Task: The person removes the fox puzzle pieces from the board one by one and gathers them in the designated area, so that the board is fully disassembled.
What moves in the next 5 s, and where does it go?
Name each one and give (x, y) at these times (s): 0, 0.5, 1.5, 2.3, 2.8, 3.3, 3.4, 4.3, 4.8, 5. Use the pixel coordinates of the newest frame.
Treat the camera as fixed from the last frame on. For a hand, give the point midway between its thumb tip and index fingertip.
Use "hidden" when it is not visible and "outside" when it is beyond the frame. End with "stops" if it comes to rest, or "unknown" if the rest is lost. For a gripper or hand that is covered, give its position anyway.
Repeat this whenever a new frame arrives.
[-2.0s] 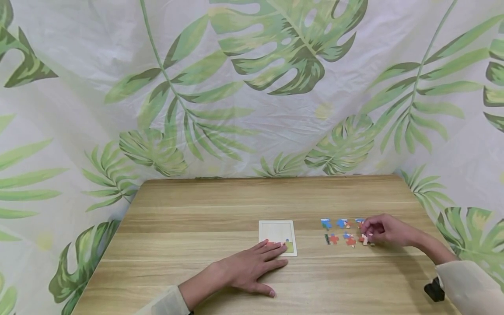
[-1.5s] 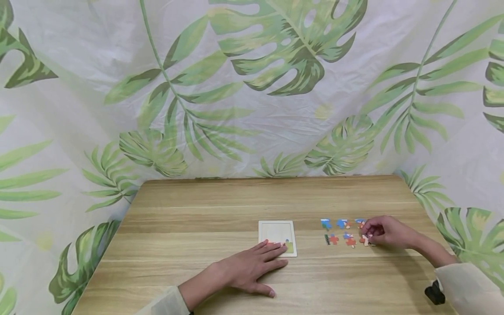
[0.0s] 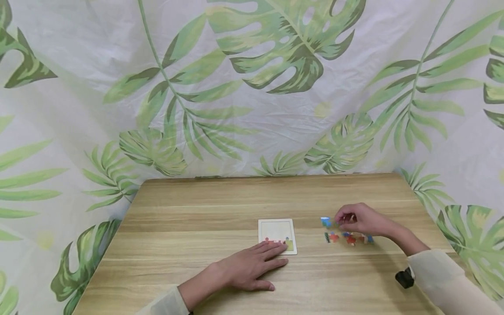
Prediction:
orange and yellow-green corner puzzle piece: (266, 242) (266, 242) (266, 242) (266, 242) (267, 244) (267, 244) (267, 244) (268, 242) (274, 238) (279, 237)
right hand: (327, 225) (300, 226) (265, 232) (260, 237) (261, 238) (260, 238) (260, 238) (258, 236) (265, 231) (269, 229)

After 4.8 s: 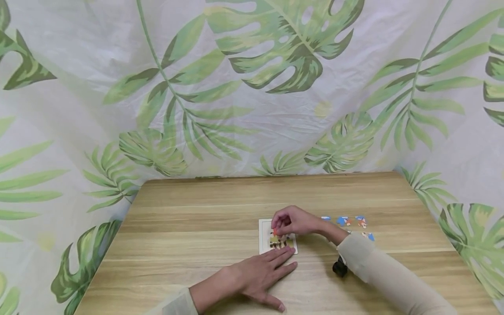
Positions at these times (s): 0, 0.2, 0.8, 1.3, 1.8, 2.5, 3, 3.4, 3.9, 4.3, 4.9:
orange and yellow-green corner puzzle piece: (275, 238) (279, 237) (292, 236) (309, 240) (321, 247) (334, 254) stops
right hand: (266, 231) (270, 229) (283, 228) (297, 233) (310, 239) (321, 247) (325, 248) (325, 248) (325, 246) (317, 242) (293, 235)

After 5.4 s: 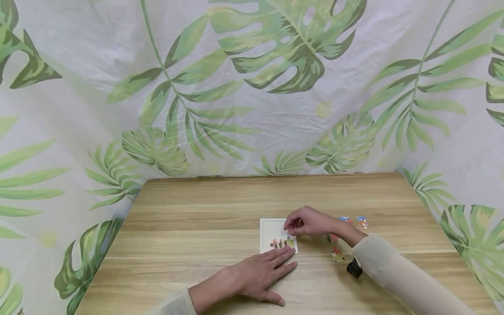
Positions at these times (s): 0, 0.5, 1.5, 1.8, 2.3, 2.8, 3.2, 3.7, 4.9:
puzzle piece with brown fox legs: (279, 244) (279, 244) (279, 244) (279, 244) (278, 243) (280, 240) (287, 235) (299, 235) (337, 246)
right hand: (278, 231) (270, 233) (268, 239) (268, 240) (267, 238) (268, 233) (274, 230) (287, 229) (324, 240)

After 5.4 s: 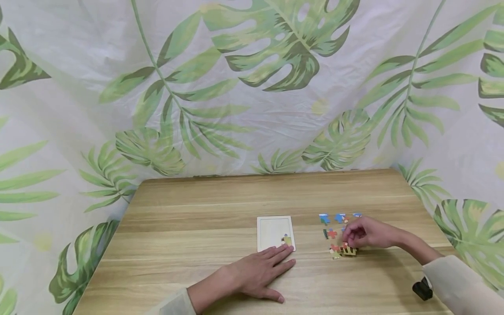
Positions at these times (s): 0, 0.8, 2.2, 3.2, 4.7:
right hand: (335, 242) (342, 244) (312, 232) (282, 232) (278, 236)

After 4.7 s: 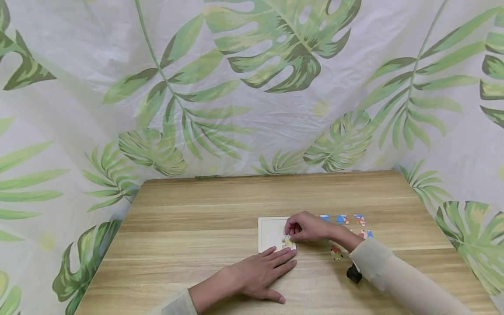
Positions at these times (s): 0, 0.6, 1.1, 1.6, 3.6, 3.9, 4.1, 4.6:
yellow-green and blue corner puzzle piece: (289, 242) (289, 243) (290, 241) (297, 239) (370, 248) (373, 249) stops
right hand: (280, 236) (279, 236) (280, 234) (288, 232) (357, 239) (360, 240) stops

